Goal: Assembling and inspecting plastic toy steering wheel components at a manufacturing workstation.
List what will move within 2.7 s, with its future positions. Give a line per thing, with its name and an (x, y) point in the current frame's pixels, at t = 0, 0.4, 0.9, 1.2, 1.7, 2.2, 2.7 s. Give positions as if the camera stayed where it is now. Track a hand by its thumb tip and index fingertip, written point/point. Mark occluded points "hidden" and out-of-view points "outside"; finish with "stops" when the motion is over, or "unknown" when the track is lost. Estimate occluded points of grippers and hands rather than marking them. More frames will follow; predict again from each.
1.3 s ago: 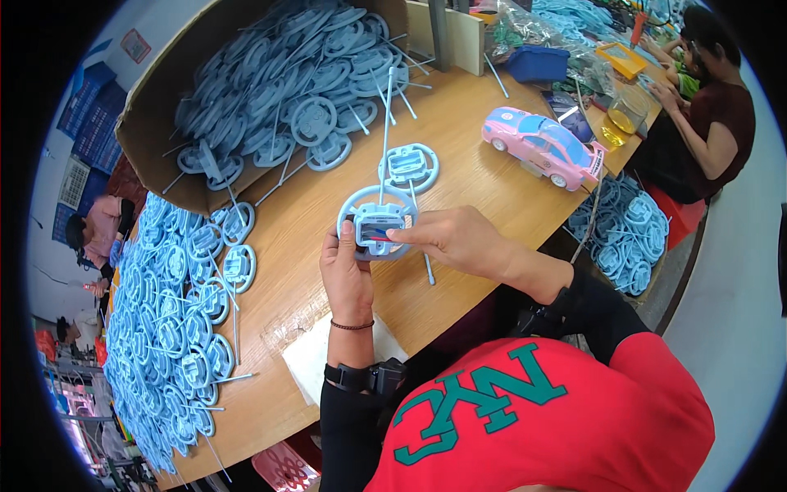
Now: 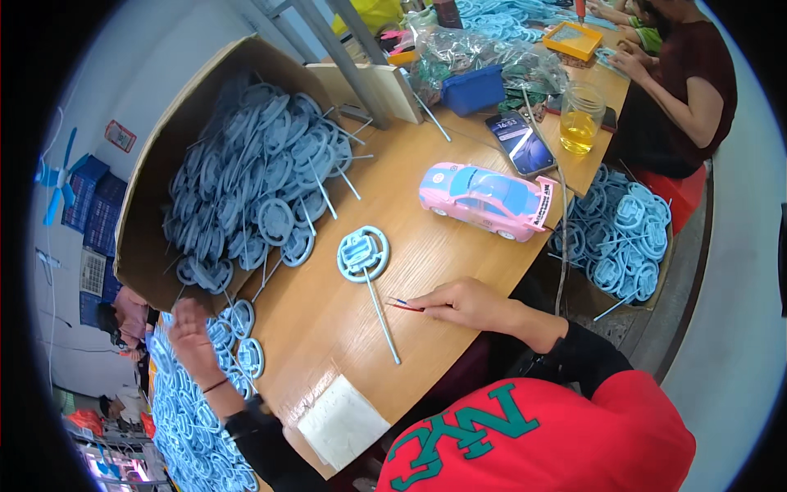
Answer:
grey test cable with red and blue probes: (407, 305) (409, 302) (418, 287) (422, 314) (375, 388) (407, 386) (411, 358)
left hand: (170, 330)/(178, 308) (382, 254)/(365, 217) (416, 319)/(401, 270) (396, 305)/(416, 291) (148, 376)/(151, 355) (207, 369)/(219, 358) (204, 366)/(218, 354)
right hand: (428, 312)/(410, 301) (430, 312)/(410, 300) (434, 302)/(417, 266) (440, 330)/(424, 267) (515, 343)/(508, 337) (547, 317)/(542, 311) (556, 298)/(549, 289)

